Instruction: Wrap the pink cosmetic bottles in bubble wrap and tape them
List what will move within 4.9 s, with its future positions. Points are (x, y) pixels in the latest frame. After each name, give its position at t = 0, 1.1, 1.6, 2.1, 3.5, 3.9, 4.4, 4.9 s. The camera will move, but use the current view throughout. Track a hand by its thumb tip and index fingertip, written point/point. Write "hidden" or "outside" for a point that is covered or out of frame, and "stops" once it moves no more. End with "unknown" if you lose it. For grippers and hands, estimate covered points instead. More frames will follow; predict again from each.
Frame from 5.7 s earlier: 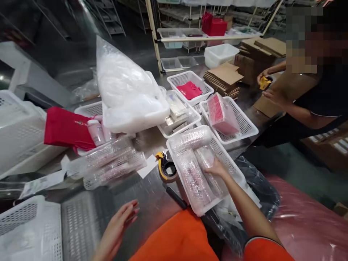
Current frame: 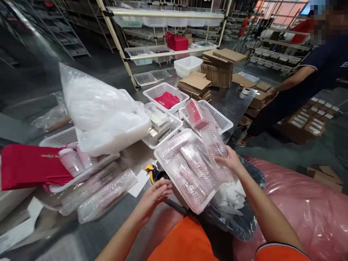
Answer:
bubble-wrapped pink bottle: (216, 151) (205, 153) (194, 156) hidden hidden hidden hidden hidden
bubble-wrapped pink bottle: (108, 195) (109, 186) (145, 180) (193, 172) (197, 164) (197, 160) (208, 149) (211, 155)
bubble-wrapped pink bottle: (91, 187) (91, 187) (91, 187) (91, 187) (93, 214) (162, 182) (194, 171) (194, 169)
left hand: (169, 184)/(170, 182) (103, 198)/(99, 189) unknown
right hand: (214, 157)/(217, 148) (207, 152)/(208, 150) (143, 199)/(144, 190) (190, 168)/(194, 153) (161, 191)/(156, 182) (197, 172)/(202, 155) (208, 159)/(213, 144) (206, 154)/(210, 142)

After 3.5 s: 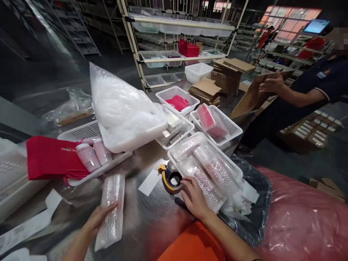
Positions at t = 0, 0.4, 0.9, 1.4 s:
bubble-wrapped pink bottle: (216, 167) (213, 163) (223, 153) (227, 159)
bubble-wrapped pink bottle: (111, 210) (181, 182) (209, 174) (209, 172)
left hand: (119, 200)/(114, 203) (181, 178)/(179, 177) (212, 170)/(203, 170) (212, 171)/(199, 159)
right hand: (182, 191)/(177, 182) (212, 175)/(217, 159) (222, 163)/(226, 149) (220, 158)/(223, 146)

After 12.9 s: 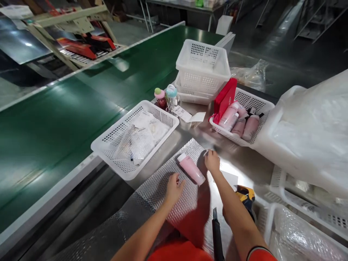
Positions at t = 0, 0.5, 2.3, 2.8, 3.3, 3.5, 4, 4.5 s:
pink cosmetic bottle with white cap: (191, 169) (188, 166) (177, 167) (179, 166) (176, 171) (171, 176) (162, 187) (180, 169)
bubble wrap sheet: (179, 185) (177, 189) (169, 186) (170, 185) (169, 190) (164, 195) (156, 200) (173, 183)
left hand: (184, 181)/(180, 176) (190, 167)/(186, 171) unknown

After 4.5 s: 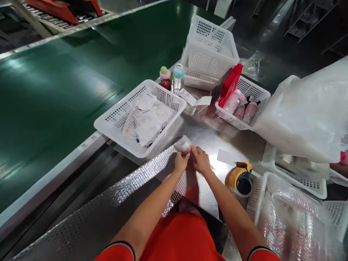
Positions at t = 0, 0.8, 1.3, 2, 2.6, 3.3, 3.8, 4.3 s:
pink cosmetic bottle with white cap: (189, 150) (189, 157) (195, 157) (195, 157) (195, 157) (195, 154) (192, 157) (189, 161)
black utility knife: (224, 205) (224, 205) (222, 199) (176, 162) (222, 206) (226, 213) (228, 218) (228, 218)
bubble wrap sheet: (184, 162) (184, 166) (188, 167) (190, 162) (187, 166) (191, 160) (195, 158) (191, 162)
left hand: (189, 158)/(185, 154) (177, 182)/(178, 166) (171, 174)/(174, 163) (166, 169)/(167, 156) (168, 170)/(168, 156) unknown
right hand: (195, 162)/(191, 147) (189, 167)/(185, 153) (219, 195)/(227, 189) (177, 161)/(178, 161) (228, 218)/(228, 211) (201, 163)/(198, 153) (192, 165)/(196, 155) (221, 180)/(222, 174)

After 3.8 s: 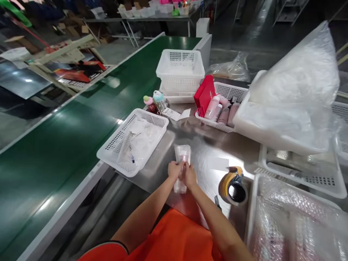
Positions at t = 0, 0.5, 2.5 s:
left hand: (183, 162)/(180, 164) (171, 173)/(180, 168) unknown
right hand: (179, 175)/(183, 164) (207, 186)/(209, 180) unknown

